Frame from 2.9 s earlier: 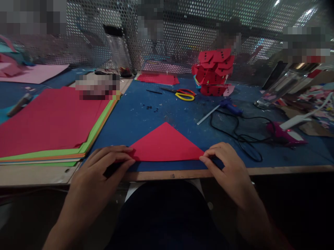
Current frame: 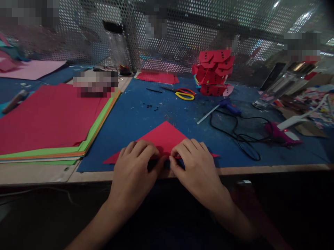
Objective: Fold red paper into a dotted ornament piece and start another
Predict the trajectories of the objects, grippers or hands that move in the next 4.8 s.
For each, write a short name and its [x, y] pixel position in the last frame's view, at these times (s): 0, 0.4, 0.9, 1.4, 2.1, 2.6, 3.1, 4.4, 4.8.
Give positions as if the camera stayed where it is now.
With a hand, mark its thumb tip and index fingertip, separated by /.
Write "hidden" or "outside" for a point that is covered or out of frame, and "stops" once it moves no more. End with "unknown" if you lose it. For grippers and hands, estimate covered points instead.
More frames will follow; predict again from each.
left hand: [161, 155]/[158, 157] [162, 154]/[158, 158] [162, 154]/[157, 159] [162, 154]/[157, 159] [162, 154]/[157, 159] [163, 154]/[158, 156] [159, 155]/[159, 156] [151, 157]/[152, 158] [149, 158]/[151, 158]
right hand: [174, 155]/[174, 158] [182, 156]/[181, 158] [192, 155]/[192, 158] [202, 155]/[201, 156] [214, 155]/[211, 156] [191, 157]/[189, 152] [171, 156]/[174, 156] stops

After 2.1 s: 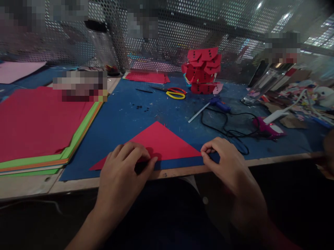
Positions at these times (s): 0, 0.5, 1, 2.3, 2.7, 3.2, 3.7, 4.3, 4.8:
left hand: [153, 156]/[148, 161] [154, 156]/[149, 158] [150, 157]/[150, 158] [141, 160]/[142, 160] [139, 161]/[142, 161] [134, 159]/[134, 162] [134, 160]/[133, 163] [132, 160]/[131, 163] [130, 161]/[127, 162]
right hand: [205, 152]/[203, 153] [181, 156]/[179, 151] [162, 157]/[166, 156] stops

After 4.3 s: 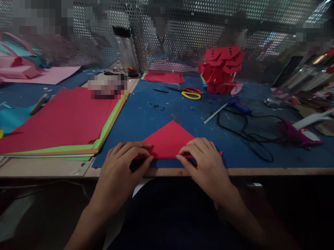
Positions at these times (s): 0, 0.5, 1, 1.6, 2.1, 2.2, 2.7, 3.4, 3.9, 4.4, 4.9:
left hand: [150, 156]/[149, 157] [148, 156]/[146, 156] [146, 154]/[143, 156] [141, 154]/[138, 157] [140, 154]/[136, 156] [140, 154]/[136, 157] [136, 154]/[133, 157] [132, 153]/[129, 157] [129, 154]/[126, 157] [124, 155]/[124, 155] [115, 154]/[122, 147]

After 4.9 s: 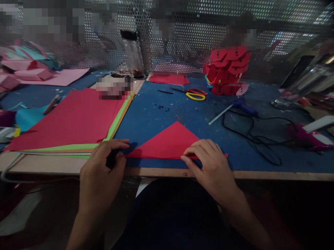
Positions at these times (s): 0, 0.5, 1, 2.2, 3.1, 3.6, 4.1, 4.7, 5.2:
left hand: [121, 153]/[128, 147] [160, 154]/[161, 155] [161, 154]/[160, 154] [158, 153]/[160, 154] [157, 153]/[160, 154] [156, 153]/[159, 155] [153, 153]/[155, 154] [154, 152]/[156, 152] [150, 152]/[152, 151]
right hand: [185, 156]/[186, 156] [183, 156]/[186, 157] [172, 154]/[171, 155] [200, 157]/[198, 159] [218, 157]/[218, 159] [221, 158]/[221, 160] [222, 158]/[223, 160] [226, 158]/[228, 159] [237, 158]/[232, 153]

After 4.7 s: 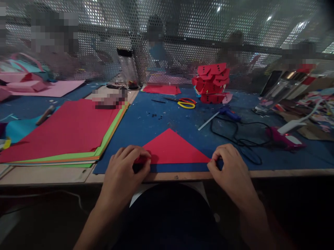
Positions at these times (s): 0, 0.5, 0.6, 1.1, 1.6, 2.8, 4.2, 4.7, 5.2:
left hand: [147, 158]/[149, 158] [143, 158]/[145, 157] [143, 158]/[145, 157] [142, 159]/[144, 157] [133, 159]/[141, 157] [173, 165]/[179, 159] [195, 172]/[203, 160] stops
right hand: [214, 160]/[216, 161] [224, 159]/[220, 155] [225, 158]/[218, 154] [209, 157]/[211, 160] [209, 157]/[211, 160] [208, 158]/[211, 161] [207, 158]/[210, 161] stops

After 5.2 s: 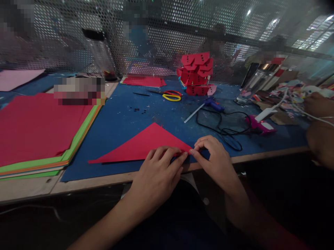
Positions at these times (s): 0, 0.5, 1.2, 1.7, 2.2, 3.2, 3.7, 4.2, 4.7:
left hand: [181, 165]/[188, 153] [180, 166]/[187, 154] [180, 166]/[189, 155] [178, 167]/[188, 154] [179, 166]/[187, 155] [166, 169]/[174, 156] [154, 173]/[161, 158] [151, 174]/[160, 158] [148, 175]/[159, 160]
right hand: [192, 150]/[196, 152] [192, 150]/[196, 152] [195, 149]/[195, 149] [197, 149]/[193, 148] [191, 150]/[188, 149] stops

